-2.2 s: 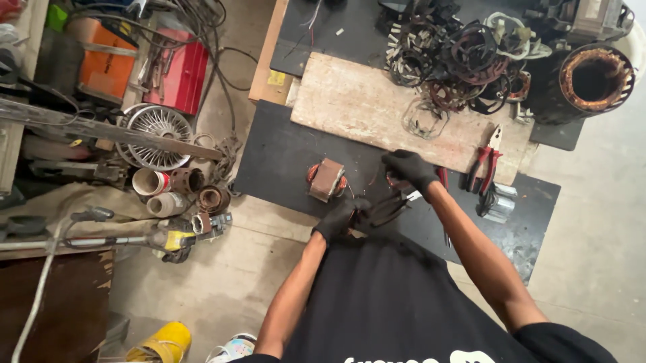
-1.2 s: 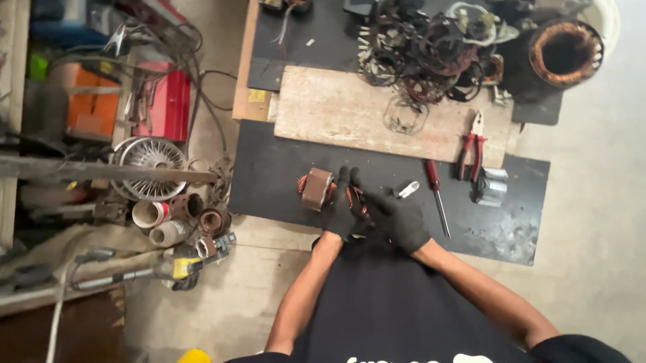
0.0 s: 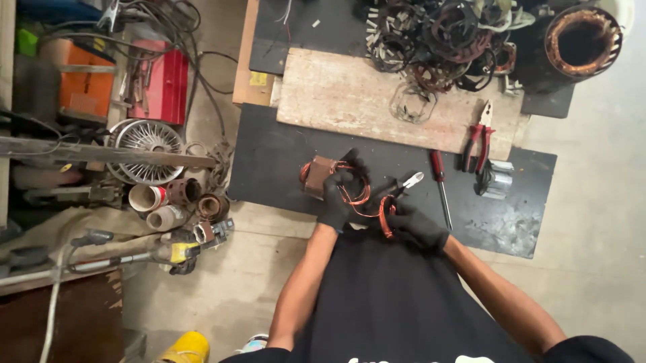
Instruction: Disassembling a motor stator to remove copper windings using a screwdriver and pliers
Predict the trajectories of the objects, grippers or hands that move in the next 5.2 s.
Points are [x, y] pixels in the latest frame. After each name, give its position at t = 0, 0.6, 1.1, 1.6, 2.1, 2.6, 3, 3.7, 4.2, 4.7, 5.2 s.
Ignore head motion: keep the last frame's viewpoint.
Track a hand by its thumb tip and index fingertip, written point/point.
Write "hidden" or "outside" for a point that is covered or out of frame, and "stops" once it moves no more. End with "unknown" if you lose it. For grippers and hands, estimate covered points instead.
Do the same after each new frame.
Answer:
copper wire coil: [369, 200] [385, 201] [366, 197] [375, 175] [369, 174] [364, 184] [373, 193] [367, 187] [361, 189] [365, 185] [357, 175]
left hand: [349, 163]/[354, 160] [363, 178]/[374, 166] [351, 177]/[358, 171] [368, 160]/[371, 162] [371, 185]/[369, 174] [352, 164]/[347, 173] [355, 178]/[352, 174] [354, 162]/[351, 179] [341, 180]/[343, 184] [348, 176]/[349, 181] [345, 177]/[351, 190]
right hand: [379, 220]/[375, 207] [425, 205]/[417, 191] [354, 180]/[345, 169] [375, 155]/[372, 141] [366, 166]/[366, 163] [366, 194]/[368, 175] [364, 183]/[365, 185] [356, 178]/[363, 176] [360, 183]/[358, 186] [364, 173]/[368, 182] [364, 171]/[366, 177]

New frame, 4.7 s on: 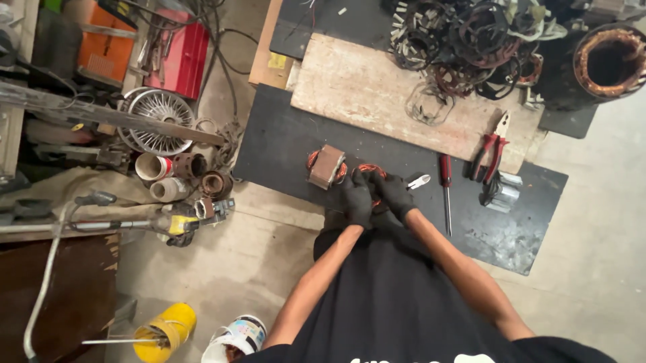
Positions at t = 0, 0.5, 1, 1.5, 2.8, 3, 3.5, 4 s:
copper wire coil: [370, 179] [364, 168] [361, 173] [373, 163] [381, 161] [381, 173] [380, 170] [387, 168]
left hand: [355, 169]/[355, 174] [351, 169]/[356, 182] [347, 175]/[357, 181] [360, 158]/[367, 163] [378, 166]/[369, 165] [368, 156]/[377, 175] [373, 167]/[366, 159] [363, 166]/[366, 152]
right hand: [371, 168]/[374, 177] [371, 165]/[372, 172] [366, 168]/[367, 181] [380, 157]/[378, 170] [394, 147]/[387, 162] [397, 145]/[387, 166] [393, 141]/[387, 158] [407, 133]/[393, 155]

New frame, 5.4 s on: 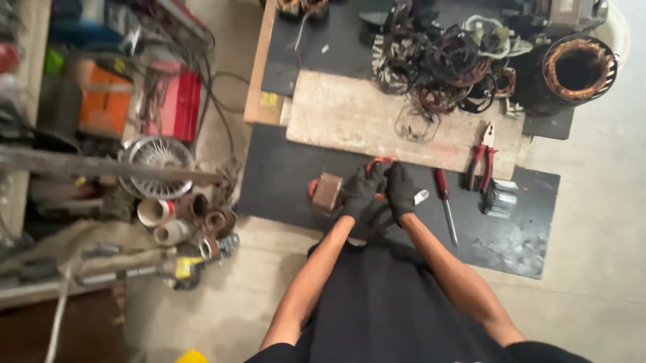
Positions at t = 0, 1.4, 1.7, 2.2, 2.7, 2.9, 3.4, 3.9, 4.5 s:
copper wire coil: [380, 171] [382, 191] [385, 177] [375, 184] stops
black-handled cutting pliers: [415, 201] [410, 200] [393, 182] [391, 181] [391, 187] stops
left hand: [380, 171]/[370, 175] [389, 183]/[387, 180] [391, 174]/[390, 170] [380, 98]/[377, 97] outside outside outside outside outside
right hand: [396, 161]/[388, 169] [392, 195]/[407, 204] [381, 185]/[395, 186] [374, 183]/[394, 182] [399, 199]/[406, 197] [403, 198]/[406, 195] stops

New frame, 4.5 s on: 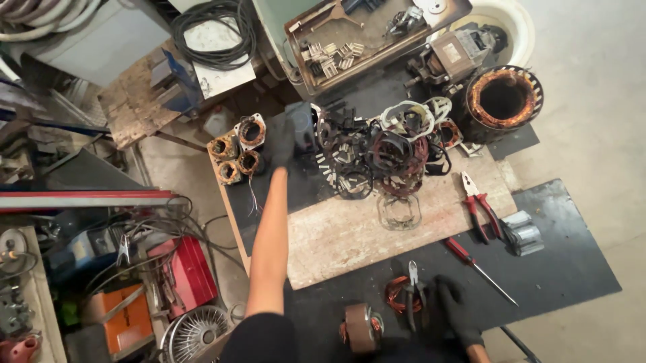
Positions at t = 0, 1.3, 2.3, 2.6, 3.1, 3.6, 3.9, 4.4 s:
left hand: [290, 121]/[274, 118] [347, 323]/[347, 312] [360, 328]/[361, 328] [349, 324]/[354, 331] [350, 338]/[348, 336] [355, 337]/[354, 330] [364, 330]/[363, 318] [360, 333]/[361, 320]
right hand: [442, 284]/[438, 276] [389, 308]/[387, 300] [400, 325]/[400, 312] [394, 325]/[395, 310] [382, 333]/[382, 325] [386, 333]/[384, 317] [394, 330]/[395, 312] [398, 341]/[392, 311]

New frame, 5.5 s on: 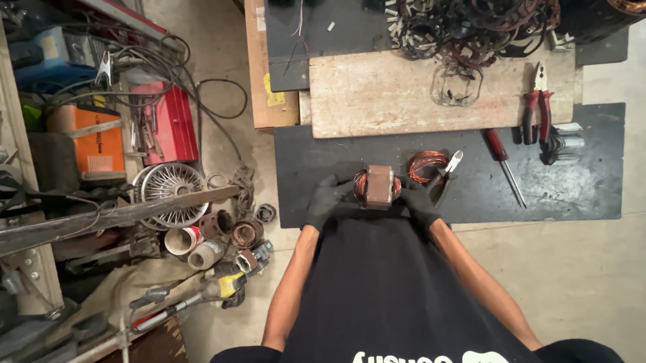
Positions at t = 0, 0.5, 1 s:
left hand: [345, 176]/[349, 182] [360, 188]/[359, 181] [358, 184]/[362, 179]

